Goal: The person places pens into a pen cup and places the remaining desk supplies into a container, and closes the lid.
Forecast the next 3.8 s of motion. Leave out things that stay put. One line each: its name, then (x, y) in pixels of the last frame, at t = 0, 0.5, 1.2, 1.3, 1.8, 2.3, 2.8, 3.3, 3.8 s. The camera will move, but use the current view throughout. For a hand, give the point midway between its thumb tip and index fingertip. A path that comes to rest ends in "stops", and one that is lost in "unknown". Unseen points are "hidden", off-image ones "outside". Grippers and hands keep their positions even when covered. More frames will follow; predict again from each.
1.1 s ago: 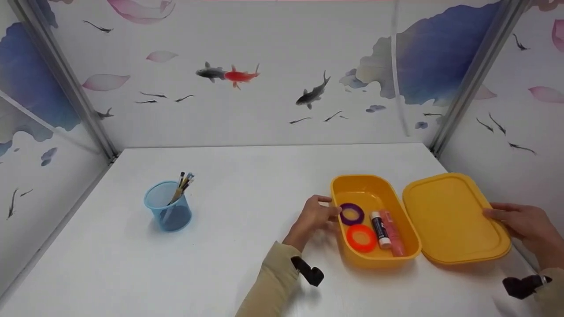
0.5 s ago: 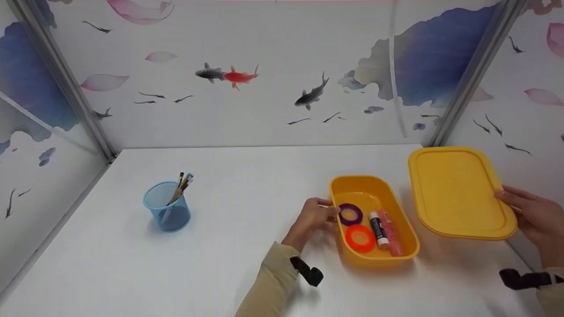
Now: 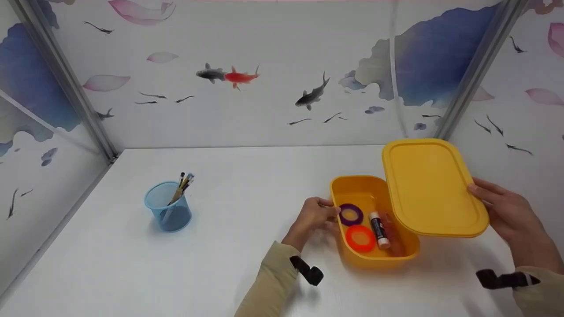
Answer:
yellow plastic container lid: hidden hidden (383, 192) (381, 193) (376, 200) (374, 210) (373, 213) stops
left hand: (340, 209) (341, 207) (347, 189) (347, 189) (344, 196) (344, 204) stops

